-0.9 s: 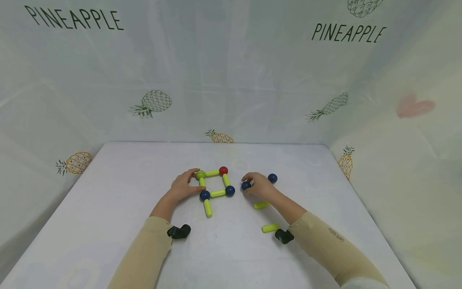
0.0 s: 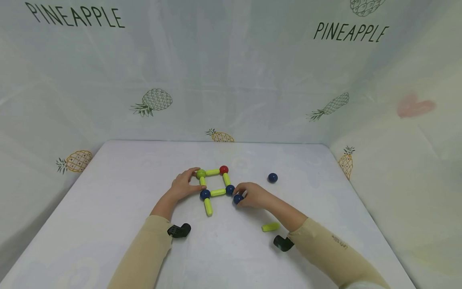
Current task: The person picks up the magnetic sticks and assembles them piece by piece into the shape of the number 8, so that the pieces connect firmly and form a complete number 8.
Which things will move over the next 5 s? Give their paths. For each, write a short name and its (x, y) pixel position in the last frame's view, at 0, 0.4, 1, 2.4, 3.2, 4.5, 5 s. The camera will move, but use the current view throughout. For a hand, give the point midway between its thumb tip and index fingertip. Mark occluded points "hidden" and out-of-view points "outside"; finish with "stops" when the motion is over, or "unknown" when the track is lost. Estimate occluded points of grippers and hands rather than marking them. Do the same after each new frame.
blue magnetic ball: (238, 199) (234, 203) (227, 208) (216, 218) (211, 220) (213, 216) (213, 216)
right hand: (236, 203) (230, 207) (224, 212) (214, 223) (215, 222) (246, 212) (256, 219)

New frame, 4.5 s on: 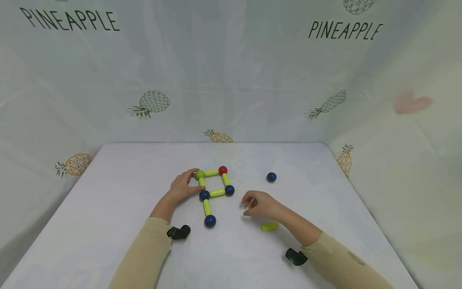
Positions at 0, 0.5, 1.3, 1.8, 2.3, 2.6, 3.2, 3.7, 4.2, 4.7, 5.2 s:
lime green magnetic stick: (270, 227) (270, 227) (271, 226) (270, 225) (262, 224) (254, 222) (239, 217) (233, 215) (227, 214) (224, 213) (223, 215)
left hand: (201, 179) (201, 178) (202, 176) (205, 175) (208, 174) stops
right hand: (244, 212) (255, 218) (270, 232) (269, 232) (261, 230) (252, 227) (236, 221) (231, 219) (225, 217) (221, 217) (220, 217)

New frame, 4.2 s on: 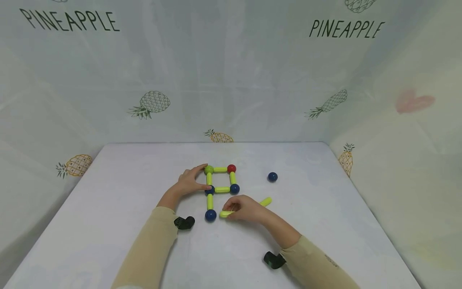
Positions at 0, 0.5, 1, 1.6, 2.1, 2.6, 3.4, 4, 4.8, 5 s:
right hand: (225, 218) (222, 218) (221, 218) (220, 218) (228, 209) (245, 196) (268, 181) (275, 174) stops

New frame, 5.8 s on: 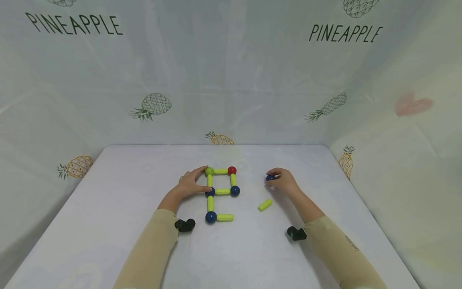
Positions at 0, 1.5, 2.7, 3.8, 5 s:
blue magnetic ball: (271, 178) (250, 194) (241, 210) (238, 212) (238, 212)
right hand: (269, 180) (247, 198) (236, 218) (231, 222) (230, 219)

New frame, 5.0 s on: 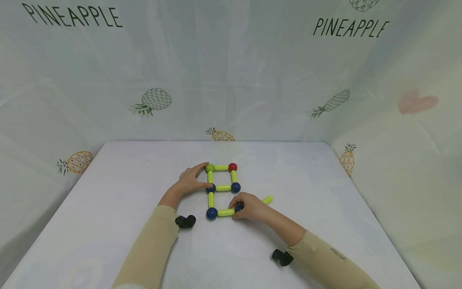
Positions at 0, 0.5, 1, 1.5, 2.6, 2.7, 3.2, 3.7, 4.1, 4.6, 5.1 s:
lime green magnetic stick: (267, 201) (267, 201) hidden hidden (267, 200) (267, 200) (267, 200) (261, 197) (254, 197) (244, 195) (240, 194)
right hand: (231, 216) (234, 216) (244, 212) (255, 205) (265, 204) (265, 204) (266, 204) (259, 202) (251, 201) (242, 198) (237, 191)

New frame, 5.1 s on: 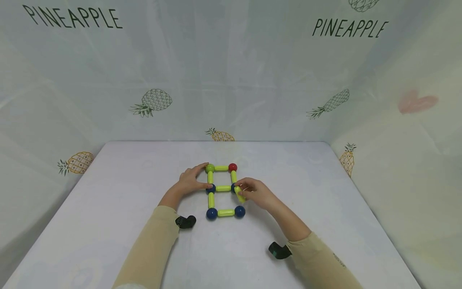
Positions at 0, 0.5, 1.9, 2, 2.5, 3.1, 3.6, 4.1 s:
right hand: (237, 191) (237, 191) (238, 195) (238, 196) (238, 196) (238, 198) (243, 193) (253, 186)

